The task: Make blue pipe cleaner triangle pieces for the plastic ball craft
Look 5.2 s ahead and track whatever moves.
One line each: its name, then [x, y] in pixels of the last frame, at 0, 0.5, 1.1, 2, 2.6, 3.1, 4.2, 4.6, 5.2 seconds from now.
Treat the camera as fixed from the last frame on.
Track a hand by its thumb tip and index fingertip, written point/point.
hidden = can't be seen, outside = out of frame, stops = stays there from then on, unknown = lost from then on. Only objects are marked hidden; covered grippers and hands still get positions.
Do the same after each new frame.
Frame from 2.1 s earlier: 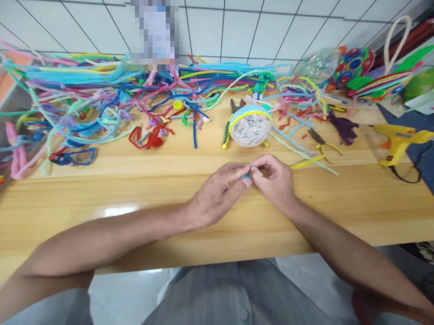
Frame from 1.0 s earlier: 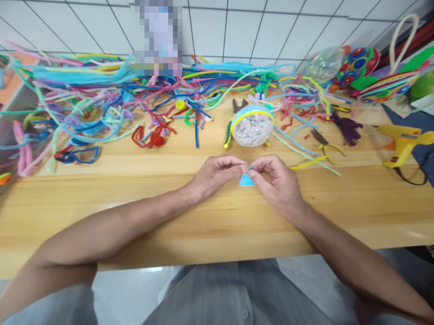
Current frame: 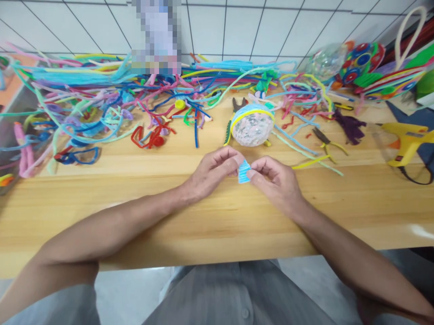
blue pipe cleaner triangle: [244, 172] [245, 171] [233, 186] [243, 170] [236, 187] hidden hidden hidden hidden
left hand: [246, 160]/[242, 166] [242, 157]/[241, 161] [227, 136]/[229, 153] [247, 169]/[244, 168] [243, 171]/[241, 160] [254, 221]/[253, 176] [262, 208]/[271, 172] [261, 213]/[265, 182] [256, 178]/[256, 186]
right hand: [247, 172]/[249, 174] [246, 177]/[248, 182] [238, 191]/[237, 184] [244, 174]/[248, 177] [239, 181]/[239, 178] [260, 162]/[257, 164] [289, 153]/[285, 154] [258, 175]/[254, 180] [265, 167]/[262, 169]

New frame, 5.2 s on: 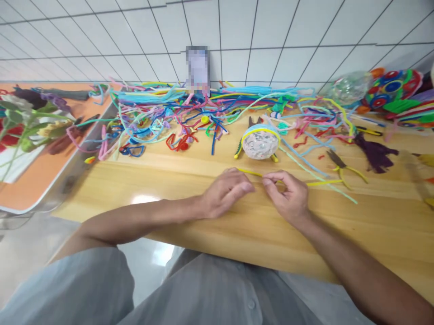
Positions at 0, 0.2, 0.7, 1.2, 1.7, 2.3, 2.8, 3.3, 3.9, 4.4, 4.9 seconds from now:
left hand: [249, 184]/[253, 193] [264, 207]/[260, 193] [232, 178]/[237, 175] [225, 188]/[225, 187] [223, 188]/[221, 185] [221, 190]/[226, 182] [223, 190]/[226, 184] [223, 189]/[226, 185] [224, 187]/[229, 177] [225, 195]/[231, 179] [224, 193]/[229, 178]
right hand: [266, 179]/[262, 180] [265, 178]/[262, 179] [262, 179]/[259, 181] [236, 191]/[235, 188] [225, 191]/[226, 188] [222, 184]/[229, 190] [222, 186]/[231, 192] [222, 186]/[231, 192] [230, 179]/[230, 184] [226, 180]/[229, 185] [226, 179]/[229, 185]

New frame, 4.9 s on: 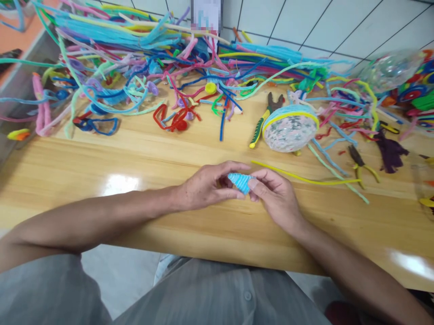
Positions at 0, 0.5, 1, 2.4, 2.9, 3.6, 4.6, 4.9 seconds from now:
blue pipe cleaner triangle: [241, 182] [243, 183] [243, 184] [233, 155] [234, 153] [236, 160] stops
left hand: [245, 196]/[249, 176] [241, 174]/[238, 182] [244, 180]/[236, 180] [225, 163]/[236, 162] [227, 167]/[234, 165] [237, 188]/[240, 163] [241, 188]/[243, 149] [243, 195]/[243, 151]
right hand: [247, 179]/[247, 184] [244, 184]/[246, 186] [244, 184]/[246, 187] [235, 190]/[229, 186] [250, 179]/[250, 185] [403, 170]/[404, 174] [320, 187]/[318, 191] [315, 182]/[311, 185]

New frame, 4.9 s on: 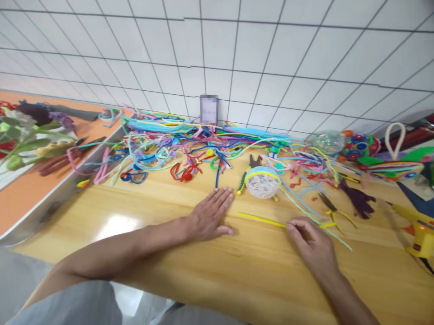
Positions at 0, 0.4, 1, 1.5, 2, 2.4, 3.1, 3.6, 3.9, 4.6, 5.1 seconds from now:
light blue pipe cleaner: hidden hidden hidden hidden hidden hidden [199, 131] [237, 155] [240, 185] [217, 219] [214, 226]
left hand: [234, 236]/[233, 196] [233, 220]/[236, 194] [174, 134]/[180, 127] [172, 132]/[178, 130] [174, 133]/[179, 132] [175, 132]/[179, 132] [175, 133]/[180, 131] [170, 123]/[173, 124] [184, 127]/[187, 128] [230, 236]/[224, 225] [226, 229]/[220, 230]
right hand: [290, 224]/[289, 228] [298, 219]/[297, 222] [250, 152]/[256, 153] [184, 130]/[184, 126] [179, 121]/[196, 127] [180, 130]/[190, 132] [214, 125]/[218, 128] [278, 163]/[279, 167] [285, 207]/[284, 208] [256, 223]/[251, 227] [254, 222]/[249, 226]

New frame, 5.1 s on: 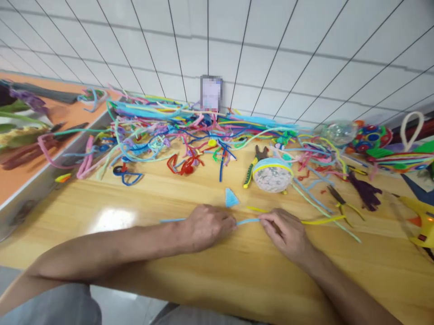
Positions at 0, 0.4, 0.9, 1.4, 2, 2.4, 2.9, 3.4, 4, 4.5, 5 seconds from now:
light blue pipe cleaner: [220, 223] [229, 210] [230, 209] [156, 187] hidden hidden hidden hidden hidden hidden hidden
light blue pipe cleaner: hidden hidden hidden hidden hidden hidden hidden hidden [308, 122] [378, 135] [295, 225]
left hand: [234, 226]/[226, 226] [228, 211]/[222, 212] [227, 210]/[221, 210] [202, 171]/[208, 172] [171, 129]/[178, 124] [216, 125]/[220, 126] [257, 136]/[256, 126] [255, 141]/[255, 129] [256, 141]/[253, 127] [258, 117]/[257, 118] [245, 221]/[244, 219]
right hand: [265, 219]/[259, 222] [261, 213]/[258, 216] [263, 211]/[260, 214] [265, 211]/[265, 205] [264, 210]/[262, 205] [296, 182]/[293, 180] [293, 120]/[288, 120] [291, 123]/[289, 126] [346, 116]/[341, 121] outside [355, 232]/[343, 226]

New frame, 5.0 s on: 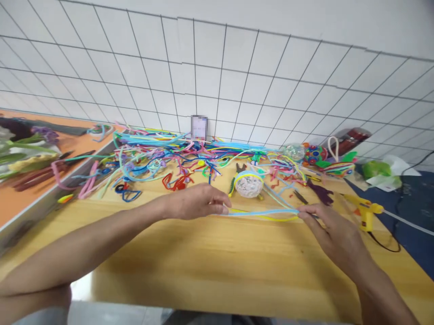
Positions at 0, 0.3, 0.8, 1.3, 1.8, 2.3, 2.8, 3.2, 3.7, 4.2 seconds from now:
blue pipe cleaner triangle: [218, 205] [218, 205] [218, 205] [221, 209] [225, 201] [232, 211] [229, 214] stops
light blue pipe cleaner: [263, 213] [260, 217] [243, 234] [250, 235] [257, 220] [253, 212] [246, 212] [247, 214] stops
left hand: [227, 212]/[227, 213] [230, 232]/[226, 229] [237, 257]/[223, 261] [222, 218]/[220, 206] [227, 198]/[223, 202] [234, 215]/[229, 210] [231, 215]/[235, 211] stops
right hand: [301, 213]/[297, 213] [291, 211]/[289, 214] [246, 239]/[240, 229] [236, 237]/[233, 235] [252, 219]/[246, 220] [244, 210]/[240, 211] [239, 211]/[237, 214] [239, 213]/[236, 215] [237, 215]/[234, 213] [237, 216]/[233, 217]

